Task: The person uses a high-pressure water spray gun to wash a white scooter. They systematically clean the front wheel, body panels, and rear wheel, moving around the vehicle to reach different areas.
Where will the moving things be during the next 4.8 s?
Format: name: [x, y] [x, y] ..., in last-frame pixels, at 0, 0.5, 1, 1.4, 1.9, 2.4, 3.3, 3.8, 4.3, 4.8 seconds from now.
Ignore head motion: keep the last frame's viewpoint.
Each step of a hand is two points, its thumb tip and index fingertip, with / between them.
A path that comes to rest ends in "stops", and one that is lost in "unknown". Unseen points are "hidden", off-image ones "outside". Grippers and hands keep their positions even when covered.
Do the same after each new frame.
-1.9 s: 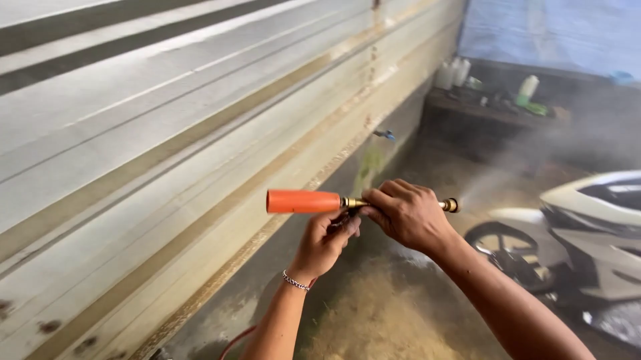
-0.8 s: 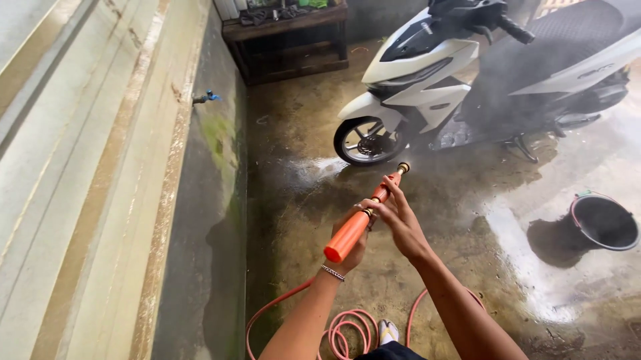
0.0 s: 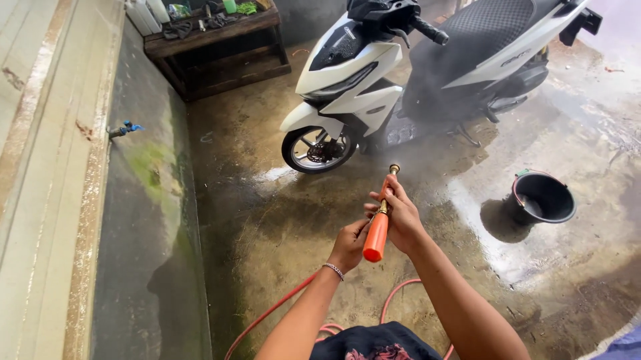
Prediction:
orange and brass spray gun: [383, 209] [384, 216] [387, 202] [386, 205] [388, 202] [383, 202] [381, 217] [385, 224] [385, 229] [384, 234]
long red hose: [270, 310] [259, 333] [281, 301] [269, 296] [264, 306] [258, 314] [260, 317] [268, 304] [264, 311] [266, 309]
left hand: [371, 224]/[378, 230] [380, 227]/[383, 247] [379, 213]/[382, 221] [381, 188]/[383, 205] [388, 182]/[386, 189] [382, 178]/[388, 187] [384, 197]/[381, 207] [391, 207]/[387, 215] [391, 212]/[386, 221] [390, 215]/[385, 225]
right hand: [388, 192]/[390, 176] [380, 215]/[392, 178] [374, 214]/[400, 178] [378, 220]/[395, 190] [379, 213]/[394, 190] [386, 209]/[390, 193] [383, 229]/[382, 227] [392, 231]/[383, 237] [378, 250]/[390, 255] [379, 256]/[388, 254]

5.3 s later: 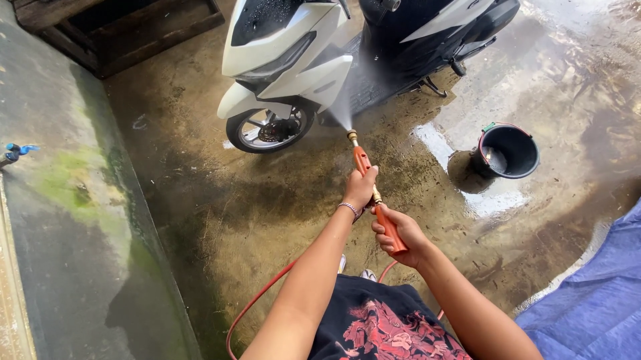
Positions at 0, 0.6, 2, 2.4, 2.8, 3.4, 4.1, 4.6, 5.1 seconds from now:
orange and brass spray gun: [376, 193] [384, 195] [422, 179] [430, 181] [435, 182] [439, 180] [434, 188] [430, 198] [423, 200]
long red hose: [259, 294] [258, 306] [259, 311] [262, 285] [263, 250] [249, 272] [246, 280] [249, 276] [247, 273]
left hand: [380, 170]/[377, 178] [388, 170]/[386, 182] [385, 230]/[370, 249] [353, 238]/[334, 249] [341, 225]/[321, 233] [339, 231]/[319, 243] [347, 243]/[332, 255] [349, 245]/[340, 252] [347, 246]/[339, 253]
right hand: [383, 205]/[372, 210] [388, 221]/[394, 199] [422, 164]/[415, 174] [428, 166]/[422, 170] [433, 164]/[429, 166] [428, 160]/[426, 158] [423, 172]/[420, 172] [422, 179]/[426, 168] [415, 184]/[421, 173]

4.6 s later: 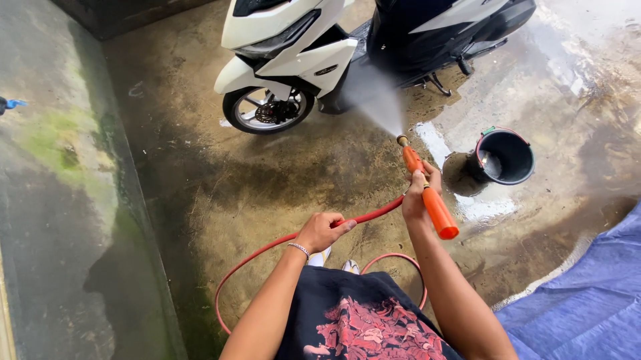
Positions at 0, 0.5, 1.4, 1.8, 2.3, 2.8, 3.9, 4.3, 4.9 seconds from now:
orange and brass spray gun: [426, 185] [419, 187] [407, 203] [410, 205] [405, 207] [406, 205] [455, 212] [474, 211] [517, 213]
long red hose: [252, 256] [250, 253] [246, 287] [252, 286] [248, 294] [370, 233] [410, 242] [357, 266] [461, 236]
left hand: [351, 226]/[341, 235] [349, 228]/[340, 235] [350, 242]/[343, 252] [353, 243]/[346, 253] [349, 245]/[343, 255] [352, 245]/[349, 255] [396, 250]/[393, 259] [411, 250]/[408, 259] [445, 243]/[442, 251]
right hand: [419, 168]/[422, 158] [413, 172]/[418, 162] [401, 185]/[408, 174] [404, 190]/[411, 177] [398, 188]/[407, 176] [400, 191]/[405, 182] [452, 195]/[453, 188] [471, 196]/[470, 189] [517, 196]/[517, 188]

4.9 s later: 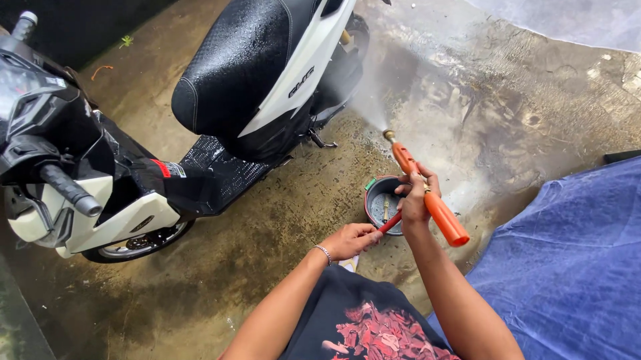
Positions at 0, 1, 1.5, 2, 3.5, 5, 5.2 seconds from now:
orange and brass spray gun: [425, 187] [496, 91] [536, 29] [549, 1] outside outside outside
long red hose: [389, 224] [366, 231] [411, 187] [427, 153] [513, 107] [478, 65] [504, 59]
left hand: [376, 235]/[377, 243] [465, 153]/[466, 159] [500, 98]/[498, 106] [518, 67]/[513, 79] [592, 11]/[594, 24] outside outside
right hand: [417, 171]/[418, 164] [486, 77]/[483, 68] [525, 12]/[522, 4] outside outside outside outside

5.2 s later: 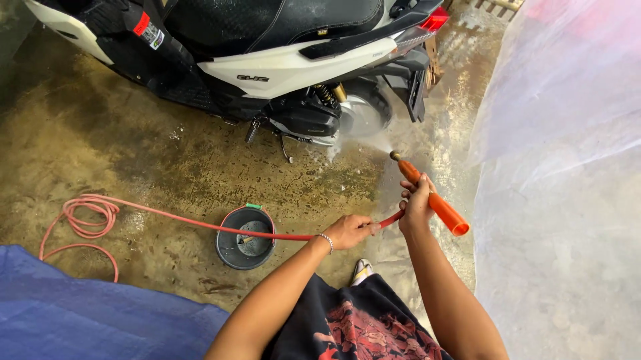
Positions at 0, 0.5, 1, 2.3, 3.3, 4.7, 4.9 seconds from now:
orange and brass spray gun: [426, 190] [427, 185] [425, 181] [369, 193] [384, 194] [393, 198] [392, 197]
long red hose: [225, 229] [245, 235] [251, 238] [229, 256] [231, 247] [239, 228] [240, 230]
left hand: [375, 228]/[374, 237] [390, 230]/[388, 239] [394, 225]/[394, 234] [371, 222]/[365, 227] [372, 213]/[375, 217] [384, 209]/[384, 216] [383, 208]/[383, 215]
right hand: [426, 176]/[424, 174] [424, 169]/[423, 165] [415, 169]/[419, 162] [378, 204]/[366, 174] [390, 219]/[390, 190] [398, 215]/[401, 205] [398, 215]/[401, 204]

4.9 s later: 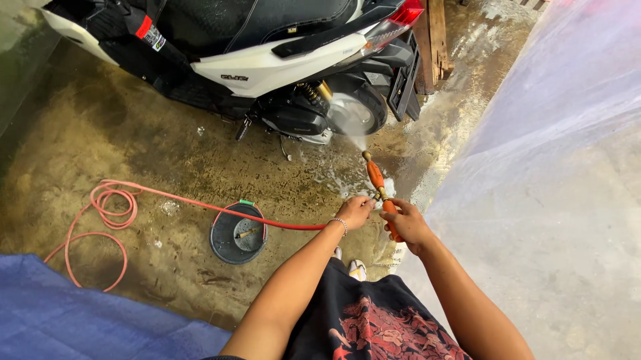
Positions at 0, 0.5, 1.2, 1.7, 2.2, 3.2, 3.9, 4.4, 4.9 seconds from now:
orange and brass spray gun: [383, 193] [383, 196] [375, 191] [381, 193] [379, 201] stops
long red hose: [230, 212] [233, 203] [232, 207] [224, 205] [226, 225] [241, 226] stops
left hand: [374, 204]/[375, 211] [373, 204]/[372, 212] [366, 199]/[367, 206] [370, 202]/[370, 208] [371, 209]/[371, 211] stops
right hand: [383, 212]/[391, 201] [381, 213]/[389, 204] [375, 211]/[383, 198] [381, 215]/[389, 201] [380, 222]/[386, 208] stops

